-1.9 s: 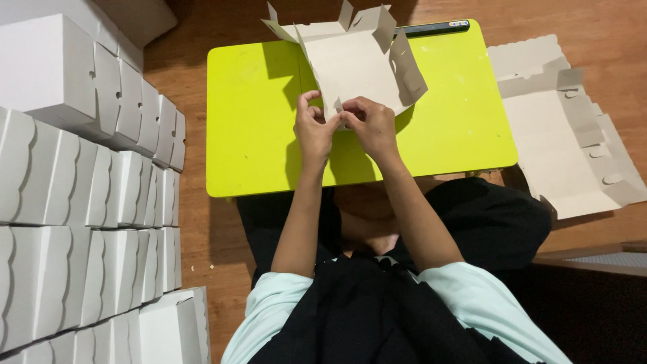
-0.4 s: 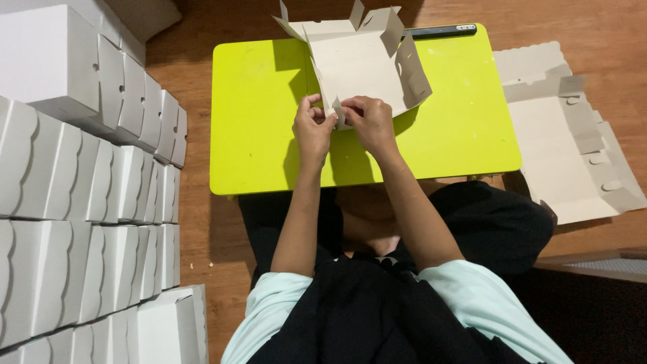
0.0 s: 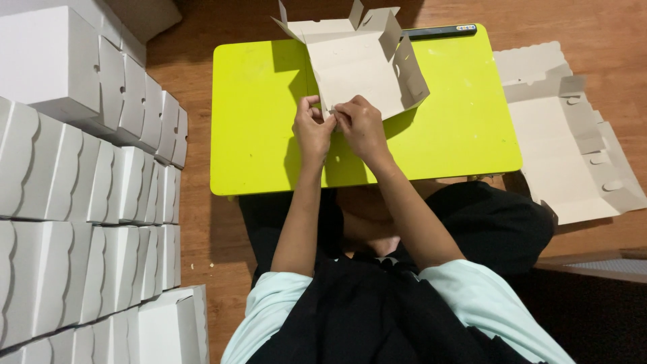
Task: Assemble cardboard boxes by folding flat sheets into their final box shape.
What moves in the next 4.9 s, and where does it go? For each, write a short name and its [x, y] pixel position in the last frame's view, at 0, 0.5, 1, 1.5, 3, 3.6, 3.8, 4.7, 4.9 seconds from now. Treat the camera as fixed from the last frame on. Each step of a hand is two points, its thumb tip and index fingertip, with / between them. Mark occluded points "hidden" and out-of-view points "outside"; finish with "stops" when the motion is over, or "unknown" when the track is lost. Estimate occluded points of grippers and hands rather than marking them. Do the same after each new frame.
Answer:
left hand: [336, 116]/[323, 99] [336, 118]/[324, 99] [343, 111]/[331, 95] [349, 113]/[334, 93] [343, 112]/[328, 97] stops
right hand: [340, 116]/[336, 109] [341, 116]/[339, 94] [360, 113]/[354, 87] [361, 113]/[358, 88] [346, 111]/[343, 94] [342, 111]/[339, 101] [341, 111]/[337, 107] [341, 113]/[337, 111] [339, 110]/[336, 113]

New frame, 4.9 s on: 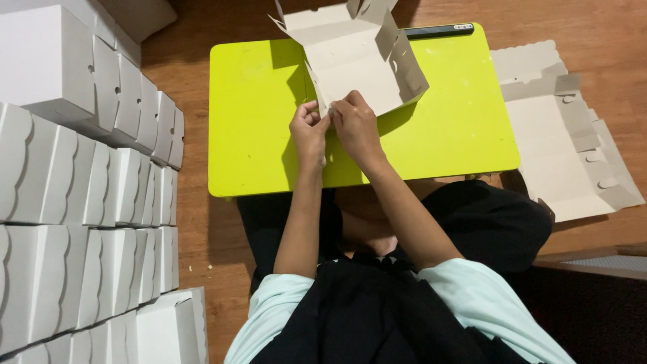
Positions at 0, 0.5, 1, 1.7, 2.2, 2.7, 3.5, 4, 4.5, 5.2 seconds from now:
left hand: [336, 112]/[324, 101] [336, 110]/[325, 96] [333, 105]/[324, 100] [329, 102]/[321, 101] [327, 103]/[319, 102] [329, 105]/[321, 103] [320, 112]/[317, 111] [320, 108]/[320, 106] [326, 102]/[322, 101] [320, 109]/[319, 97]
right hand: [336, 110]/[333, 113] [340, 106]/[337, 102] [343, 105]/[340, 99] [336, 106]/[333, 102] [337, 108]/[334, 99] [337, 111]/[331, 101] [331, 111]/[332, 87] [331, 111]/[329, 91] [335, 105]/[328, 89] [331, 109]/[327, 105]

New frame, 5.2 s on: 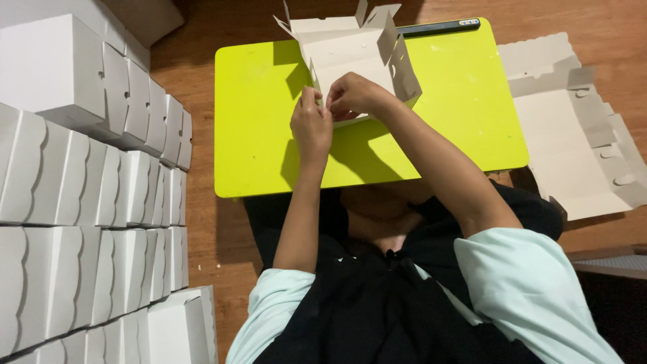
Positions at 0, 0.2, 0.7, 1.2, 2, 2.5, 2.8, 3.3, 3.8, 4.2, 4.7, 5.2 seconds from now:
partly folded white cardboard box: [351, 59] [349, 59] [345, 64] [343, 76] [362, 89] [357, 80] [354, 77] [353, 82] [344, 86] [344, 83] [343, 82] [346, 78]
left hand: [320, 112]/[319, 100] [319, 111]/[319, 98] [313, 112]/[318, 101] [315, 131]/[319, 126] [336, 113]/[326, 94] [402, 33]/[412, 26] [421, 46]/[409, 37] [392, 84]/[392, 87] [383, 104]/[389, 91] [396, 97]/[395, 65] [375, 82]/[390, 71] [379, 99]/[389, 80]
right hand: [332, 112]/[328, 108] [332, 115]/[327, 113] [349, 90]/[345, 92] [428, 67]/[421, 67] [404, 105]/[415, 65] [411, 93]/[414, 78] [409, 89]/[409, 81] [413, 84]/[416, 81] [400, 105]/[400, 90] [398, 99]/[397, 91] [390, 112]/[389, 110] [404, 92]/[404, 83]

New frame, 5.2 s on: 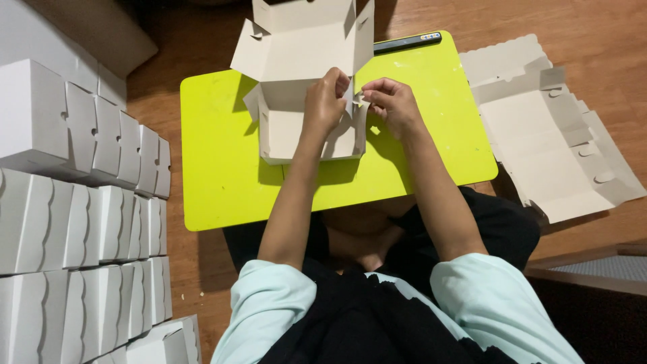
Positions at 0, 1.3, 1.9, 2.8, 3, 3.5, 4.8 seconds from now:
partly folded white cardboard box: [307, 86] [307, 85] [307, 84] [312, 81] [312, 81] [316, 77] [317, 76]
left hand: [341, 103]/[348, 85] [350, 97]/[354, 88] [351, 96]/[354, 83] [363, 96]/[360, 89] [361, 94]/[357, 88] stops

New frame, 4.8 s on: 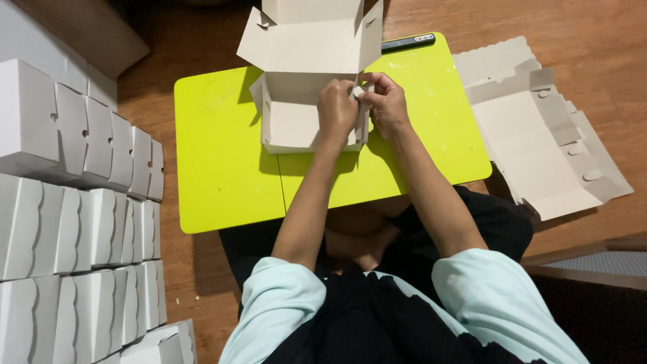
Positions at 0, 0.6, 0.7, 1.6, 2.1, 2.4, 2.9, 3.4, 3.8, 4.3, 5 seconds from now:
left hand: [352, 98]/[354, 88] [360, 96]/[355, 93] [362, 96]/[357, 93] [362, 97]/[355, 91] [366, 97]/[360, 92] [362, 95]/[359, 91] [363, 91]/[358, 87] [362, 93]/[356, 88] [364, 97]/[360, 89] [361, 99]/[358, 86] [369, 96]/[363, 86]
right hand: [356, 96]/[361, 75] [356, 95]/[362, 74] [357, 94]/[361, 73] [357, 95]/[360, 76] [358, 94]/[362, 74] [357, 93]/[361, 74] [360, 93]/[363, 74] [359, 94]/[362, 73] [359, 92]/[362, 73] [365, 82]/[371, 74] [364, 76]/[365, 83]

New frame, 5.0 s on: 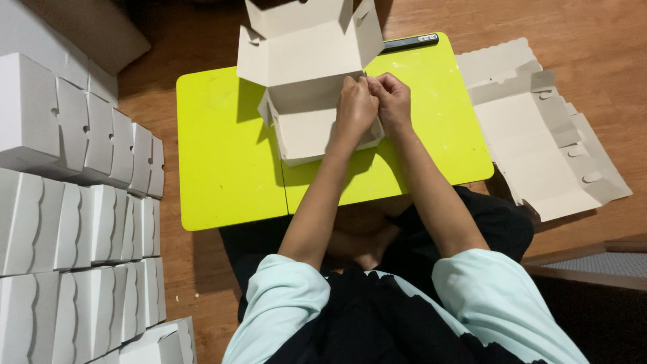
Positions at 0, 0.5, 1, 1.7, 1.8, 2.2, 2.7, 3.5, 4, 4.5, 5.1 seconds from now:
partly folded white cardboard box: [315, 81] [316, 84] [320, 73] [322, 67] [322, 68] [330, 62] [331, 59] stops
left hand: [371, 97]/[364, 87] [366, 88]/[357, 61] [374, 84]/[362, 59] [245, 73]/[249, 64] [260, 66]/[261, 59] [283, 86]/[280, 67] [292, 93]/[293, 90] [291, 89]/[288, 88] [293, 96]/[297, 84] [282, 82]/[288, 81] [295, 87]/[293, 84]
right hand: [366, 77]/[367, 84] [364, 83]/[364, 80] [369, 84]/[360, 80] [366, 84]/[363, 80] [372, 83]/[364, 74] [382, 76]/[376, 61] [292, 102]/[295, 98] [309, 94]/[305, 85] [305, 93]/[298, 84] [304, 94]/[297, 86] [312, 93]/[303, 84]

